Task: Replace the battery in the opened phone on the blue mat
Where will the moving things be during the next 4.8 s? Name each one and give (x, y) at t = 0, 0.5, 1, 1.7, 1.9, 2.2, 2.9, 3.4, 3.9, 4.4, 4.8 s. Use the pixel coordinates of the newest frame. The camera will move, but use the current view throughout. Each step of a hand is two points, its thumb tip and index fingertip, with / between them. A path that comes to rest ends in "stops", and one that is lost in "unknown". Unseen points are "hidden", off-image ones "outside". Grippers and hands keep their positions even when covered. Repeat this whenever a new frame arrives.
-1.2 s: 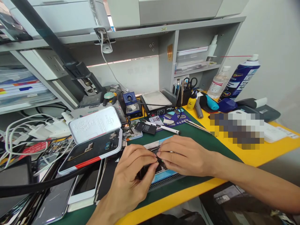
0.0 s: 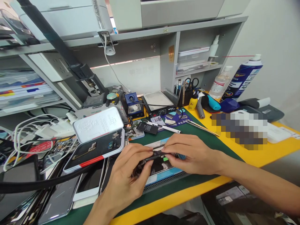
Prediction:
left hand: (149, 163)/(157, 157) (149, 165)/(153, 159) (150, 165)/(150, 155) (151, 166)/(151, 155) (151, 166)/(152, 155) (150, 165)/(149, 154) stops
right hand: (167, 155)/(163, 156) (168, 158)/(164, 158) (164, 163)/(164, 160) (164, 165)/(166, 165) (164, 165)/(166, 165) (164, 164)/(164, 162) (164, 163)/(166, 164) (163, 160)/(164, 161) (164, 161)/(162, 161) stops

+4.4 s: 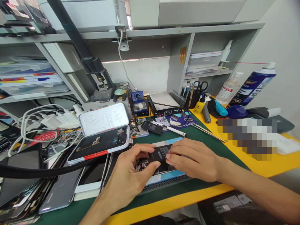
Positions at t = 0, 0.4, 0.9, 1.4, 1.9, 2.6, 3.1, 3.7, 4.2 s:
left hand: (157, 161)/(156, 153) (157, 162)/(155, 153) (156, 163)/(155, 152) (156, 166)/(156, 151) (155, 164)/(155, 150) (151, 169)/(158, 159) (141, 160)/(154, 160) (137, 160)/(153, 155) (137, 157)/(152, 154)
right hand: (171, 163)/(169, 161) (171, 163)/(169, 160) (174, 161)/(166, 148) (174, 162)/(167, 147) (173, 163)/(168, 149) (176, 164)/(170, 157) (175, 165)/(169, 157) (174, 166)/(166, 158) (173, 165)/(165, 157)

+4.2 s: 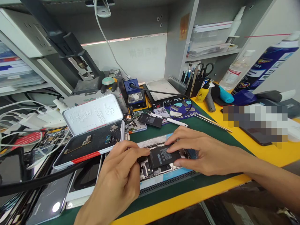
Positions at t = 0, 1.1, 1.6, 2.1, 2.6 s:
left hand: (134, 159)/(152, 154) (138, 163)/(150, 165) (134, 158)/(149, 159) (131, 157)/(146, 159) (131, 180)/(149, 173)

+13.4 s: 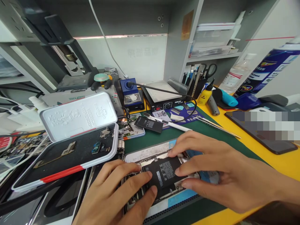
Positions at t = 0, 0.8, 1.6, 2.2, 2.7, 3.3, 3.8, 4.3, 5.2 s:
black phone battery: (165, 172) (164, 174) (164, 176) (162, 179) (162, 179) (160, 181) (160, 182) (161, 180) (164, 178)
left hand: (137, 200)/(159, 196) (133, 200)/(159, 196) (126, 210)/(149, 180) (127, 217)/(152, 183) (126, 215)/(150, 182) (124, 219)/(149, 185) (126, 214)/(151, 181) (125, 216)/(151, 183) (134, 211)/(152, 185)
right hand: (187, 184)/(180, 181) (188, 196)/(175, 198) (181, 186)/(173, 193) (178, 189)/(176, 192) (178, 194)/(171, 192) (174, 195)/(169, 196) (171, 197)/(169, 197) (174, 195)/(171, 196) (174, 185)/(180, 198)

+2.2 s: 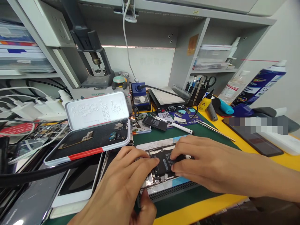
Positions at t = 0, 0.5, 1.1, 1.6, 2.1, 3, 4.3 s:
black phone battery: (169, 162) (169, 163) (168, 163) (168, 163) (168, 163) (171, 162) (169, 150)
left hand: (141, 188)/(161, 163) (140, 186)/(160, 163) (138, 189)/(159, 165) (140, 185)/(161, 162) (139, 187)/(160, 164) (146, 184)/(161, 165) (155, 165)/(162, 153)
right hand: (182, 171)/(180, 175) (182, 173)/(175, 174) (179, 173)/(174, 176) (177, 174)/(174, 176) (179, 173)/(176, 176) (178, 169)/(183, 178) (186, 151)/(177, 154)

